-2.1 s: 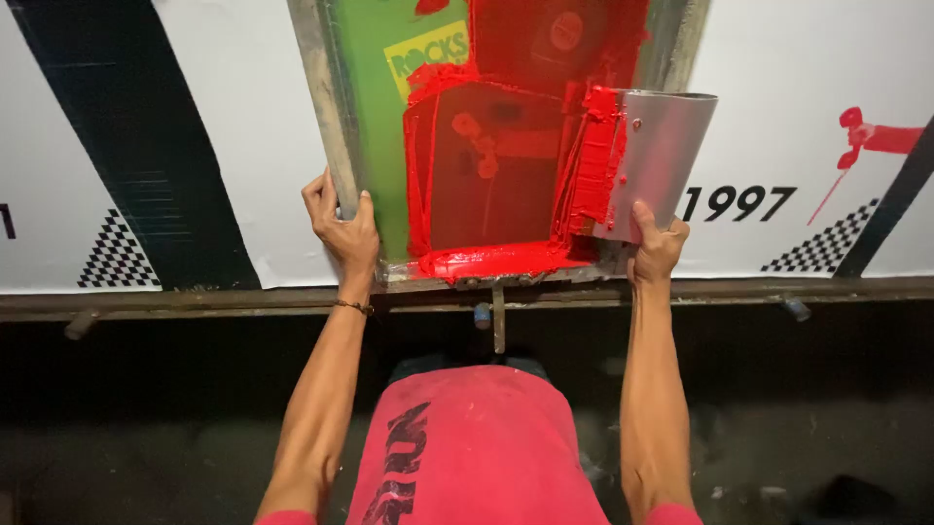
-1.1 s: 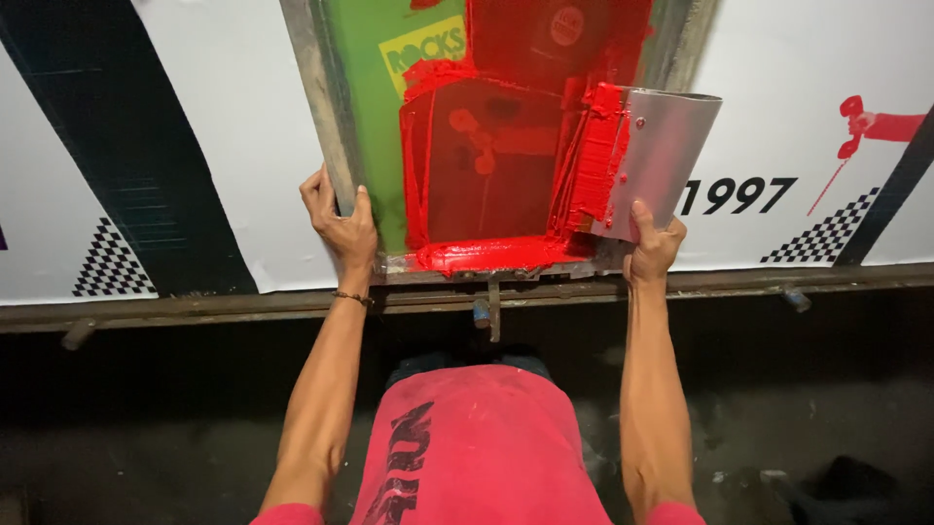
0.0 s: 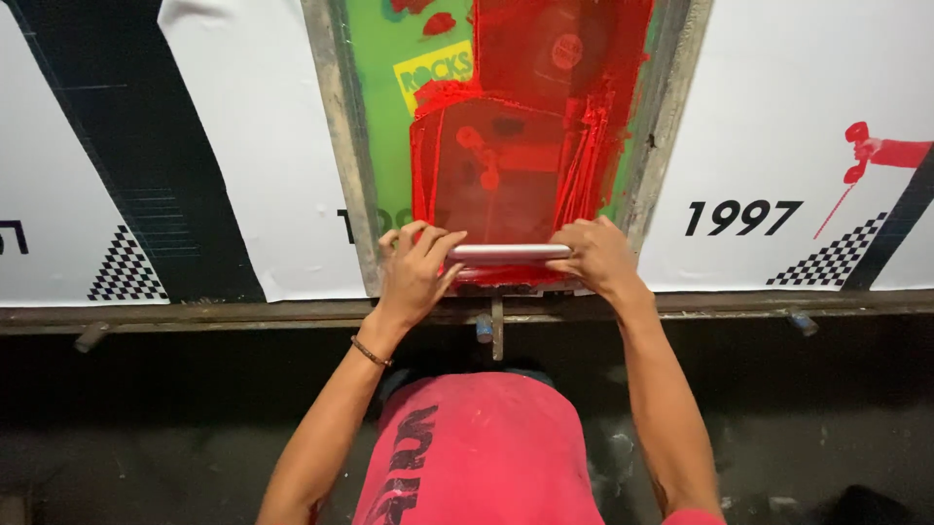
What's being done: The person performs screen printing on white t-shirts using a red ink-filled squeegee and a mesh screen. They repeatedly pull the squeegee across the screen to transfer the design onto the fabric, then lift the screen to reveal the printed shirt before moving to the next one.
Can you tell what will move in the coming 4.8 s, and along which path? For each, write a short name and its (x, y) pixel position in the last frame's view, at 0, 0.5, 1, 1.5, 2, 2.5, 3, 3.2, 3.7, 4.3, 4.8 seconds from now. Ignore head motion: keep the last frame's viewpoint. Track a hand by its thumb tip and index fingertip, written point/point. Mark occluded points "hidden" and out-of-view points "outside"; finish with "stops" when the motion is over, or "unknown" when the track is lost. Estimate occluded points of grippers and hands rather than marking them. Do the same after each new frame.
metal-handled squeegee: (506, 257) (501, 254) (517, 157) (512, 177) (500, 240) (500, 280) (501, 291) (501, 295) (601, 192) (630, 174) (635, 173)
left hand: (460, 265)/(463, 234) (454, 262)/(454, 243) (455, 165)/(467, 157) (449, 188)/(459, 183) (442, 260)/(451, 251) (450, 300)/(458, 288) (454, 314)/(456, 297) (459, 316)/(454, 288) (375, 203)/(339, 173) (373, 219)/(338, 180) (358, 194)/(324, 151)
right hand: (540, 266)/(554, 254) (537, 262)/(556, 254) (585, 189)/(570, 169) (571, 197)/(556, 190) (548, 251)/(540, 249) (547, 282)/(539, 285) (544, 294)/(543, 290) (551, 304)/(551, 287) (600, 224)/(625, 198) (613, 202)/(622, 222) (619, 199)/(627, 220)

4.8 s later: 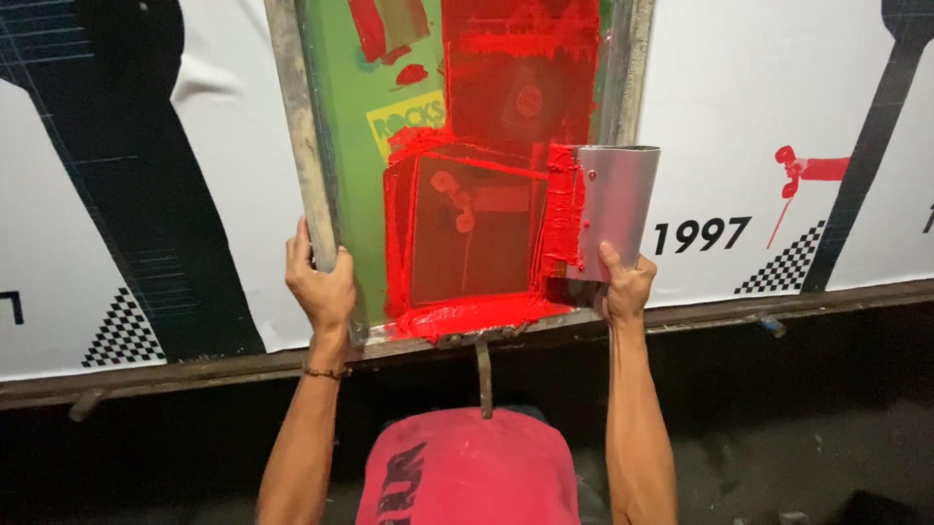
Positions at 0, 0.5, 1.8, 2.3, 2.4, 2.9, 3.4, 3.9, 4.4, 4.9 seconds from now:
wood-framed mesh printing screen: (467, 137) (428, 155) (427, 134) (424, 143) (423, 139) (424, 142) (426, 139) (428, 138) stops
metal-handled squeegee: (600, 211) (553, 232) (565, 211) (572, 209) (569, 210) (568, 214) (573, 217) (557, 219) (564, 219) (533, 238)
left hand: (340, 253)/(304, 215) (299, 276)/(259, 253) (307, 254)/(278, 237) (304, 261)/(275, 252) (299, 257)/(270, 244) (303, 256)/(275, 245) (300, 254)/(270, 244) (304, 254)/(273, 239) (300, 253)/(271, 236) (303, 256)/(237, 229)
right hand: (589, 236)/(599, 255) (558, 266)/(580, 238) (562, 240)/(577, 255) (558, 239)/(567, 261) (555, 237)/(566, 259) (556, 239)/(564, 265) (558, 250)/(570, 275) (547, 247)/(562, 264) (555, 249)/(566, 270) (552, 272)/(559, 264)

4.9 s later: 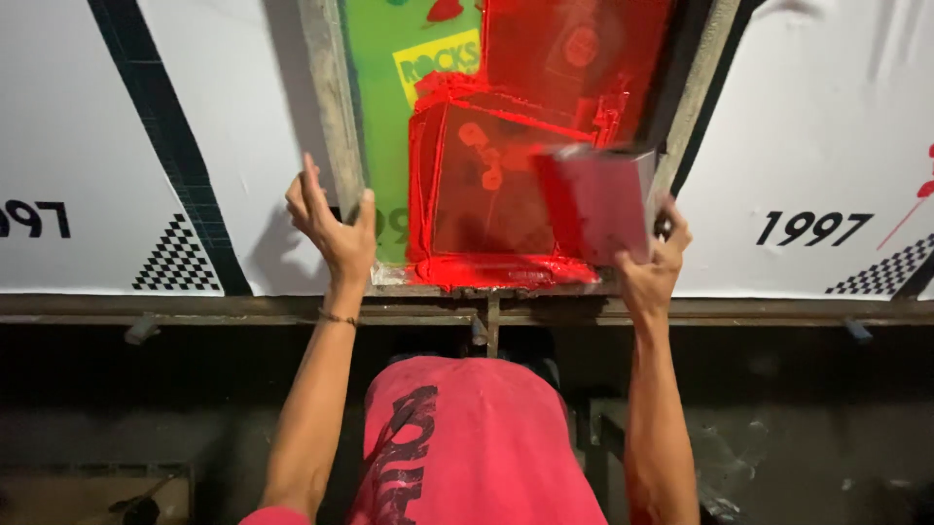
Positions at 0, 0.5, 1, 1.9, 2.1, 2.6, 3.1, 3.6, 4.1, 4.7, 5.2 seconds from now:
metal-handled squeegee: (598, 204) (479, 255) (475, 261) (524, 157) (514, 186) (487, 275) (509, 174) (483, 277) (516, 165) (489, 287) (522, 164)
left hand: (365, 192)/(307, 157) (428, 264)/(429, 242) (427, 270)/(426, 253) (443, 176)/(473, 151) (432, 202)/(460, 184) (420, 286)/(442, 272) (422, 186)/(453, 171) (420, 294)/(439, 276) (427, 182)/(459, 163) (425, 315)/(444, 292) (430, 168)/(464, 158)
right hand: (613, 242)/(622, 234) (518, 263)/(541, 256) (518, 268)/(537, 260) (574, 176)/(579, 175) (568, 202)/(561, 205) (529, 284)/(528, 285) (563, 184)/(558, 194) (532, 283)/(527, 289) (572, 180)/(565, 189) (529, 291)/(529, 295) (576, 181)/(570, 185)

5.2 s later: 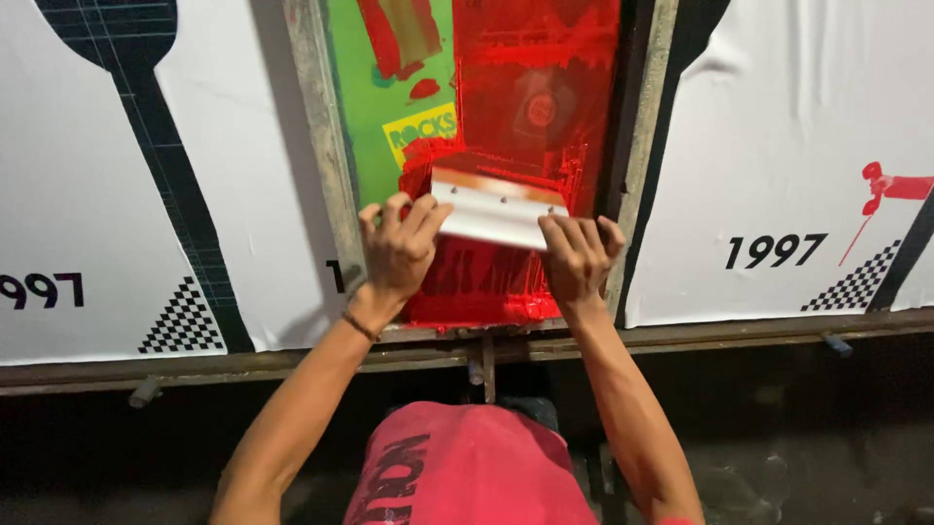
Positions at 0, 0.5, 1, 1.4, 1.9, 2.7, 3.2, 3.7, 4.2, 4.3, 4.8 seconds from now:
metal-handled squeegee: (498, 209) (486, 257) (481, 326) (480, 335) (487, 324) (621, 250) (623, 241) (624, 235) (632, 230) (631, 230) (638, 240)
left hand: (417, 218)/(446, 207) (415, 279)/(441, 264) (421, 356)/(439, 334) (425, 363)/(440, 344) (443, 337)/(447, 324) (375, 270)/(334, 248) (363, 275)/(331, 254) (360, 283)/(324, 259) (337, 265)/(305, 246) (333, 268)/(307, 245) (353, 271)/(325, 253)
right hand: (546, 220)/(542, 224) (528, 257)/(528, 267) (515, 327)/(518, 329) (518, 333)/(522, 337) (535, 331)/(542, 320) (611, 274)/(616, 274) (602, 258)/(608, 278) (607, 252)/(613, 275) (608, 249)/(614, 274) (607, 251)/(613, 275) (616, 253)/(626, 281)

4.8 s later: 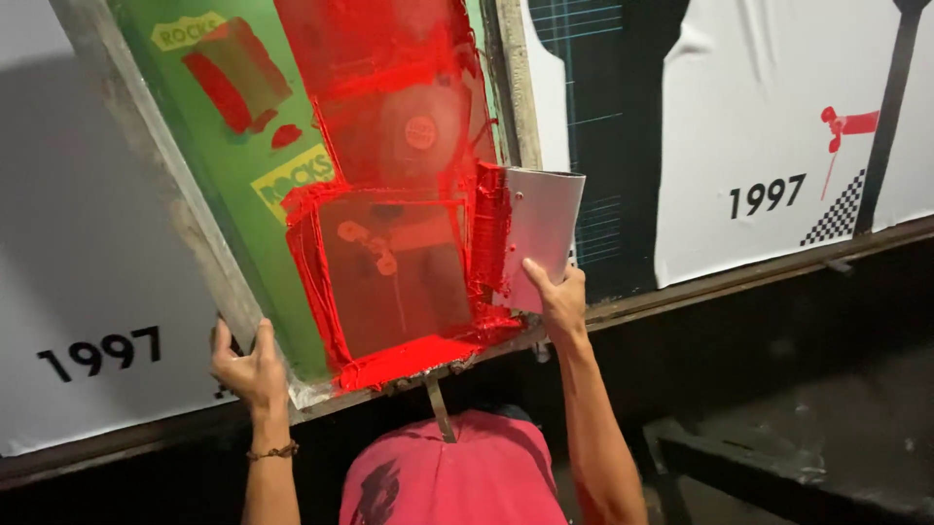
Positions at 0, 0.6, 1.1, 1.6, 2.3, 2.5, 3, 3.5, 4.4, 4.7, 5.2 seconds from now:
wood-framed mesh printing screen: (365, 178) (363, 179) (361, 179) (358, 176) (375, 171) (370, 130) (366, 111) (370, 171) stops
metal-handled squeegee: (525, 239) (522, 238) (520, 240) (527, 233) (541, 226) (571, 156) (597, 83) (538, 227) (507, 248) stops
left hand: (268, 319)/(236, 306) (272, 323)/(231, 317) (263, 326)/(233, 314) (268, 324)/(243, 326) (254, 299)/(233, 295) (224, 241)/(197, 234) (142, 166)/(122, 167) (249, 300)/(233, 293) (265, 306)/(240, 306) (265, 307)/(236, 302) (273, 313)/(242, 309)
right hand: (509, 255)/(524, 279) (505, 257)/(518, 269) (505, 260)/(518, 270) (510, 257)/(524, 274) (528, 253)/(531, 268) (564, 203)/(573, 216) (592, 104)/(621, 117) (520, 257)/(523, 277) (488, 268)/(497, 279) (499, 275)/(506, 279) (493, 267)/(504, 289)

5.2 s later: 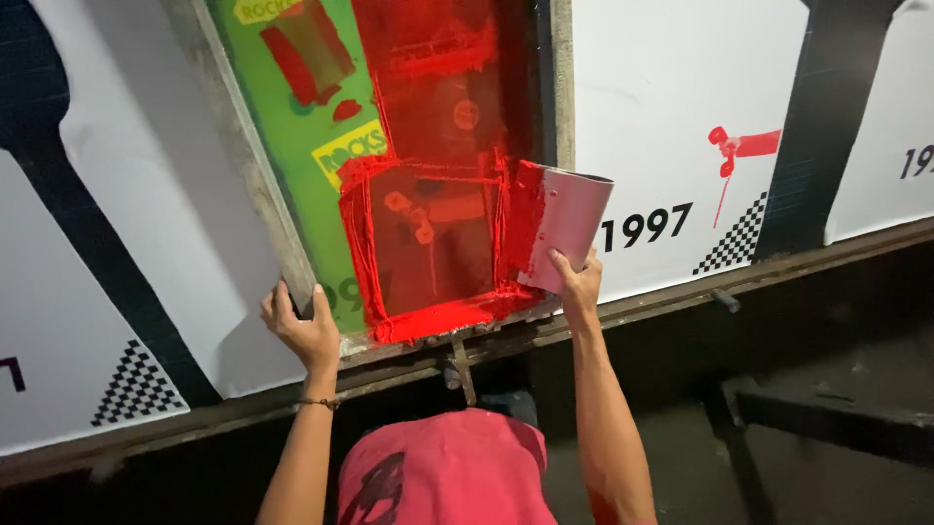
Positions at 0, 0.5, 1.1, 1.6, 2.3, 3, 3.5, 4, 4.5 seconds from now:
metal-handled squeegee: (556, 227) (556, 231) (558, 228) (571, 206) (573, 208) (561, 222) (552, 248) (556, 243) (433, 284)
left hand: (317, 290)/(287, 285) (335, 329)/(304, 321) (317, 288)/(281, 276) (310, 257)/(280, 251) (305, 260)/(277, 253) (313, 269)/(273, 258) (325, 330)/(300, 314) (329, 368)/(314, 351) (123, 426)/(108, 406)
right hand: (541, 247)/(552, 269) (548, 254)/(557, 263) (546, 250)/(555, 243) (551, 227)/(559, 252) (557, 232)/(563, 252) (546, 245)/(558, 256) (552, 271)/(562, 269) (561, 267)/(592, 254) (362, 329)/(392, 313)

